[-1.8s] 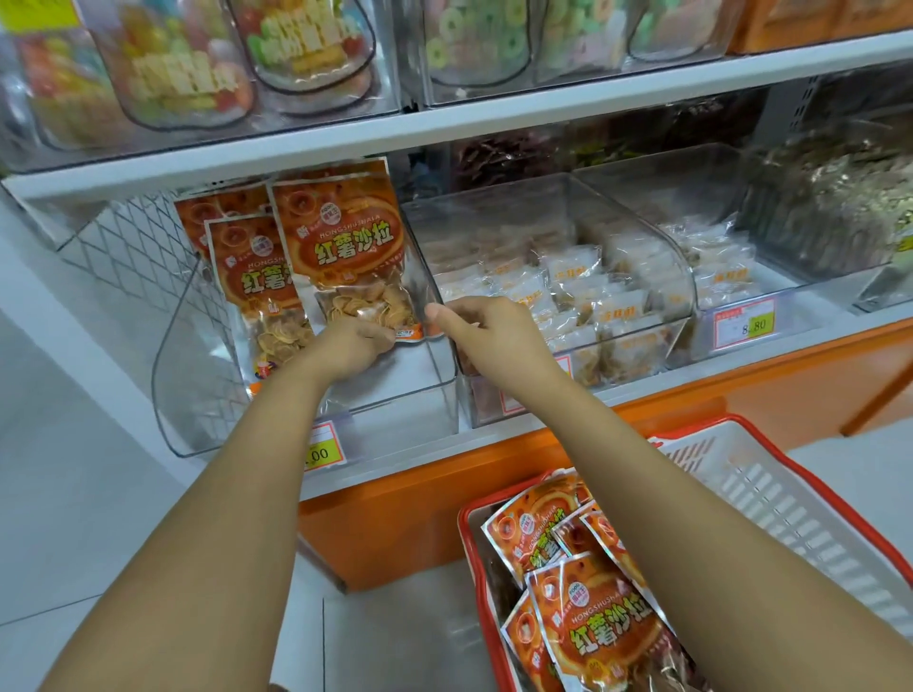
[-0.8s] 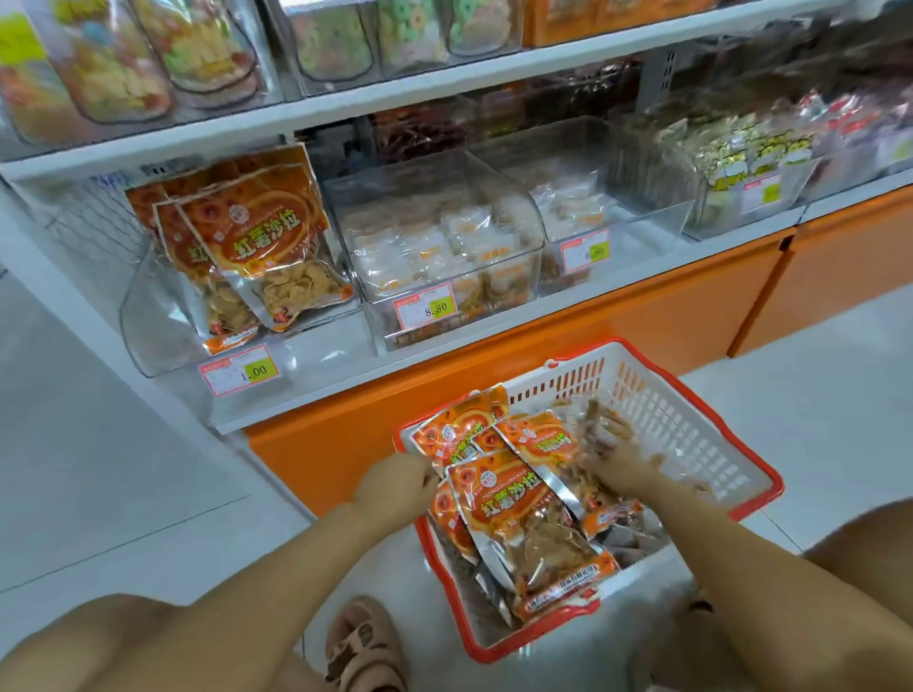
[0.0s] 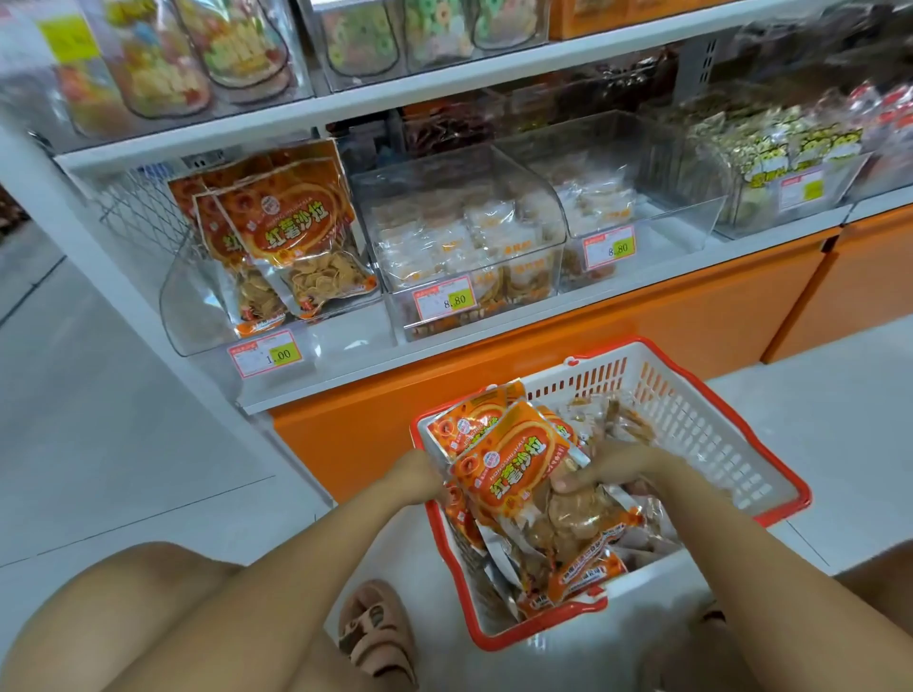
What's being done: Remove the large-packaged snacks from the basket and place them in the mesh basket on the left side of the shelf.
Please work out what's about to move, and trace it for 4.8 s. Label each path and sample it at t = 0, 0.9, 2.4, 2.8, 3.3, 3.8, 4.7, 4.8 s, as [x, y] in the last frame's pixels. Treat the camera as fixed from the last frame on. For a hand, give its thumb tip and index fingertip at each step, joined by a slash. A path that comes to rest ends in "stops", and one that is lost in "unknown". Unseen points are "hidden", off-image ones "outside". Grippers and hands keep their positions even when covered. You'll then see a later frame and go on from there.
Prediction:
orange sweet potato snack bag: [542, 492] [285, 210] [234, 255] stops
orange sweet potato snack bag: hidden [525, 508] [525, 508] [525, 508] [515, 522] [462, 297] [309, 248] [315, 253]
left hand: [452, 502]/[443, 495] [234, 321]/[233, 336] [373, 308]/[356, 332] [420, 476]/[439, 466] [435, 481]/[436, 483] [453, 363]/[424, 374] [308, 290]/[298, 295] [325, 295]/[288, 303]
right hand: [549, 493]/[546, 478] [276, 201]/[298, 213] [365, 250]/[393, 259] [569, 453]/[567, 458] [517, 500]/[522, 499] [491, 279]/[481, 275] [391, 274]/[390, 282] [392, 275]/[391, 282]

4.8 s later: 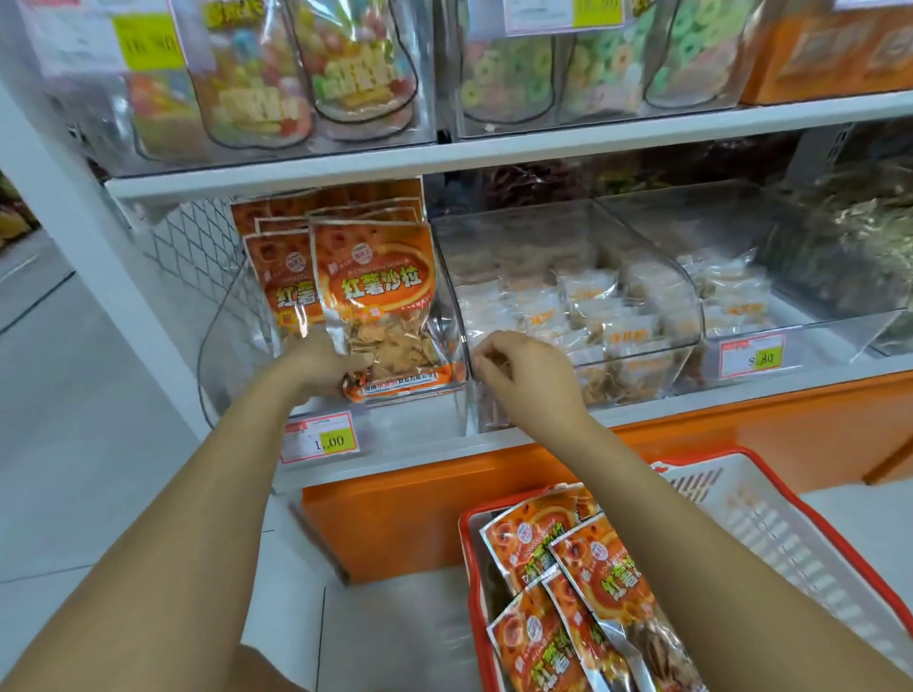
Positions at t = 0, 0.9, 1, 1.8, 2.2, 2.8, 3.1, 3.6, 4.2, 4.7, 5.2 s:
orange sweet potato snack bag: [385, 307] [404, 304] stops
orange sweet potato snack bag: [628, 602] [628, 602] [628, 602] [638, 629] [620, 539] [355, 270] [301, 312] [299, 319] stops
orange sweet potato snack bag: [588, 642] [588, 642] [588, 642] [588, 642] [588, 642] [588, 642] [588, 642] [588, 642] [588, 642] [588, 642] [621, 654]
left hand: [387, 355]/[339, 352] [464, 430]/[426, 466] [475, 484]/[444, 508] [511, 589]/[499, 590] [472, 468]/[443, 500] [294, 388]/[296, 412] [309, 384]/[301, 414] [331, 376]/[328, 394] [371, 339]/[368, 380] [511, 578]/[496, 587] [516, 606]/[520, 609]
right hand: [480, 355]/[475, 361] [562, 472]/[569, 478] [606, 548]/[616, 552] [643, 646]/[637, 615] [655, 587]/[636, 551] [357, 276]/[370, 275] [323, 365]/[334, 347] [341, 336]/[356, 341] [448, 402]/[478, 416] [652, 620]/[652, 602] [653, 649]/[665, 654]

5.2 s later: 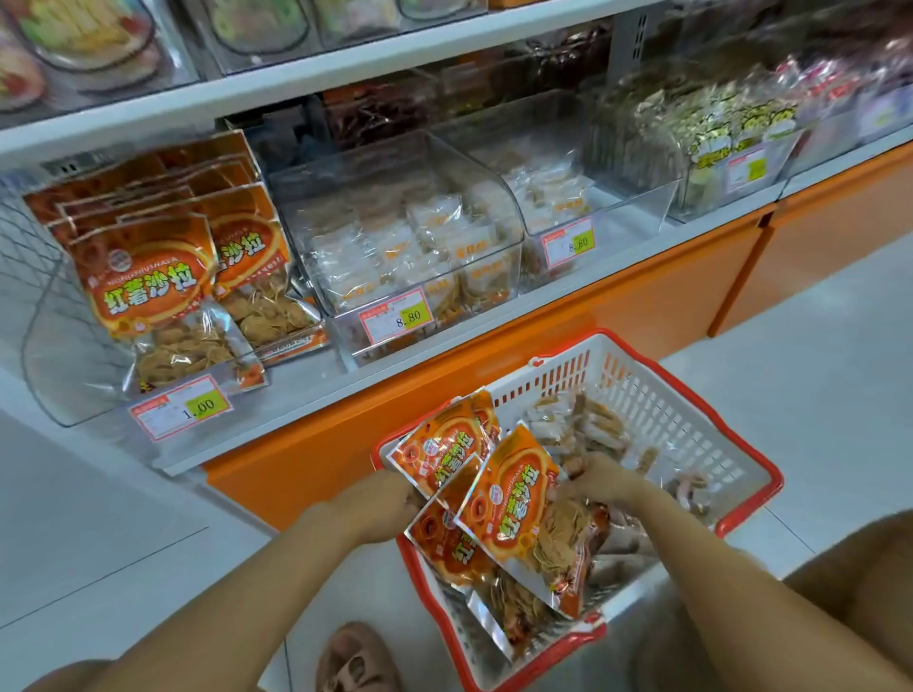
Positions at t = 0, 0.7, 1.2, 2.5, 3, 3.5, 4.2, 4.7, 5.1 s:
orange sweet potato snack bag: [531, 517] [402, 250] [198, 250] [211, 291] [196, 285] stops
orange sweet potato snack bag: [471, 568] [471, 568] [471, 568] [471, 568] [471, 568] [490, 549] [298, 253] [132, 282] [160, 326]
left hand: [423, 501]/[430, 504] [279, 259]/[379, 293] [203, 331]/[197, 320] [225, 335]/[212, 349] [298, 343]/[276, 373] [316, 379]/[302, 403] [315, 348]/[323, 321] [81, 341]/[95, 366] [197, 352]/[197, 390]
right hand: [547, 501]/[559, 502] [430, 238]/[445, 258] [233, 256]/[252, 231] [246, 319]/[257, 329] [469, 443]/[490, 446] [499, 519]/[513, 526] [320, 213]/[328, 239] [192, 327]/[231, 318] [220, 344]/[245, 332]

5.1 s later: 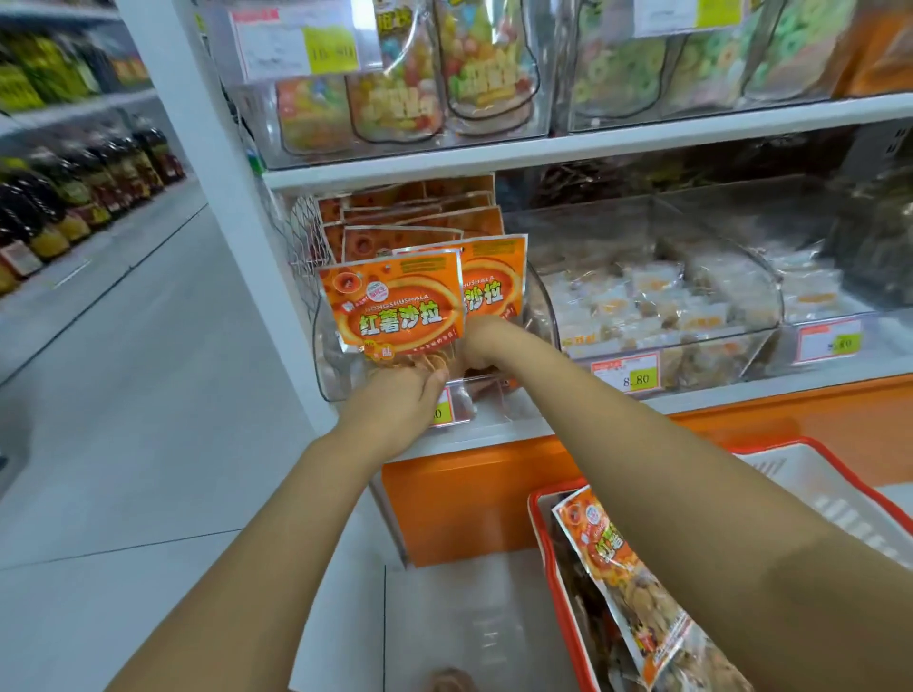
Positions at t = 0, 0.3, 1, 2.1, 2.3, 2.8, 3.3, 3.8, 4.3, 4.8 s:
orange sweet potato snack bag: [399, 331] [391, 330] [381, 324] stops
orange sweet potato snack bag: [628, 582] [628, 582] [630, 566] [606, 336] [515, 276] [452, 297] [468, 319] [468, 314] stops
left hand: [443, 365]/[430, 399] [449, 364]/[434, 390] [518, 422]/[516, 419] [542, 346]/[523, 393] [498, 354]/[484, 338] [432, 378]/[398, 384] [409, 371]/[402, 372] [464, 357]/[449, 386] [547, 373]/[517, 394] [548, 363]/[518, 397]
right hand: [447, 360]/[462, 353] [483, 327]/[488, 337] [659, 584]/[670, 573] [617, 349]/[635, 342] [523, 278]/[544, 273] [508, 315]/[510, 292] [476, 390]/[483, 407] [484, 347]/[497, 365] [644, 512]/[651, 521] [654, 557]/[670, 548]

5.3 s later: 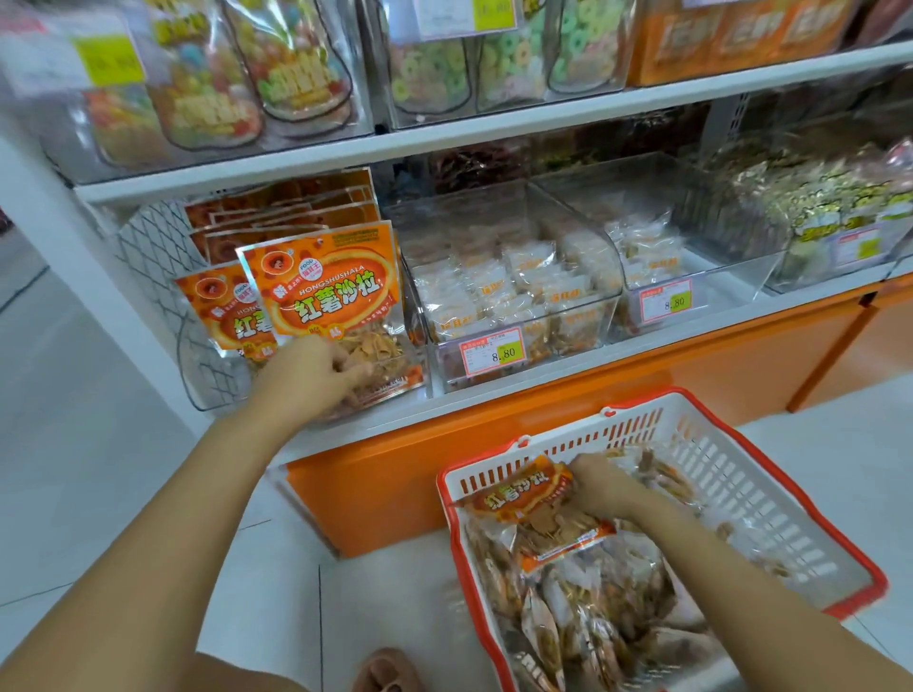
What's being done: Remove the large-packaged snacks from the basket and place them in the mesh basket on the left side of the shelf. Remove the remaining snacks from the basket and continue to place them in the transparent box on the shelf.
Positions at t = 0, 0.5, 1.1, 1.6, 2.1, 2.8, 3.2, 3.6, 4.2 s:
orange sweet potato snack bag: [337, 314] [351, 298] stops
orange sweet potato snack bag: [536, 514] [318, 246] [282, 344] [279, 350] [279, 341] [271, 344] [265, 356] stops
white shopping basket with red rim: [649, 549] [649, 549] [649, 549] [649, 549] [649, 549] [649, 549] [649, 549] [642, 556] [627, 568]
left hand: [371, 363]/[353, 395] [254, 398]/[269, 399] [263, 371]/[257, 390] [330, 351]/[305, 398] [334, 331]/[321, 358] [321, 334]/[304, 369] [468, 444]/[451, 463] [458, 505]/[456, 512] [462, 493]/[464, 497]
right hand: [561, 515]/[564, 502] [348, 291]/[353, 249] [301, 374]/[313, 348] [339, 385]/[358, 396] [354, 377]/[361, 382] [377, 334]/[384, 341] [528, 432]/[554, 431] [554, 497]/[545, 488] [559, 480]/[544, 477]

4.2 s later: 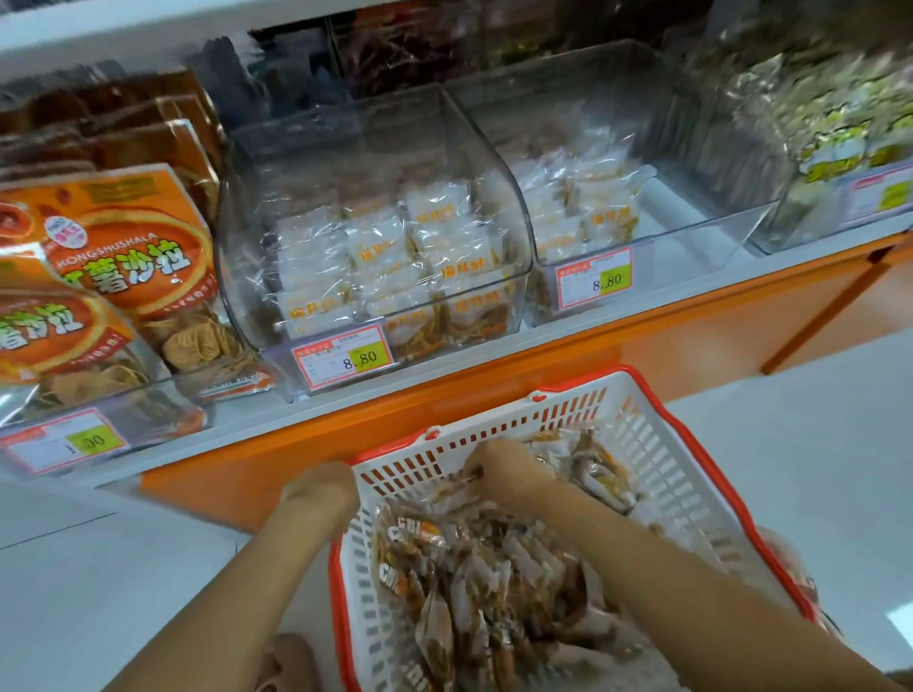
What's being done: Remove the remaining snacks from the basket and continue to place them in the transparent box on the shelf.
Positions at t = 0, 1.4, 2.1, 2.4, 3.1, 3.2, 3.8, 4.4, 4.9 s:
white shopping basket with red rim: [549, 564] [569, 535] [569, 535] [569, 535] [569, 535] [569, 535] [568, 554] [614, 567] [614, 567]
small clear snack packet: [459, 492] [666, 343] [619, 203] [613, 230] [661, 235] stops
small clear snack packet: hidden hidden hidden hidden hidden hidden [569, 458] [605, 479] [680, 336]
left hand: [357, 497]/[357, 502] [710, 312]/[656, 284] [582, 200]/[569, 212] [571, 220]/[562, 233] [569, 384]/[563, 421] [561, 427]/[565, 449] [569, 445]/[556, 466] [574, 490]/[594, 494] [642, 386]/[662, 362]
right hand: [476, 477]/[461, 471] [723, 341]/[685, 308] [648, 211]/[664, 202] [632, 229]/[666, 211] [664, 346]/[713, 352] [677, 386]/[714, 396] [677, 438]/[684, 439] [613, 430]/[588, 389] [646, 256]/[676, 282]

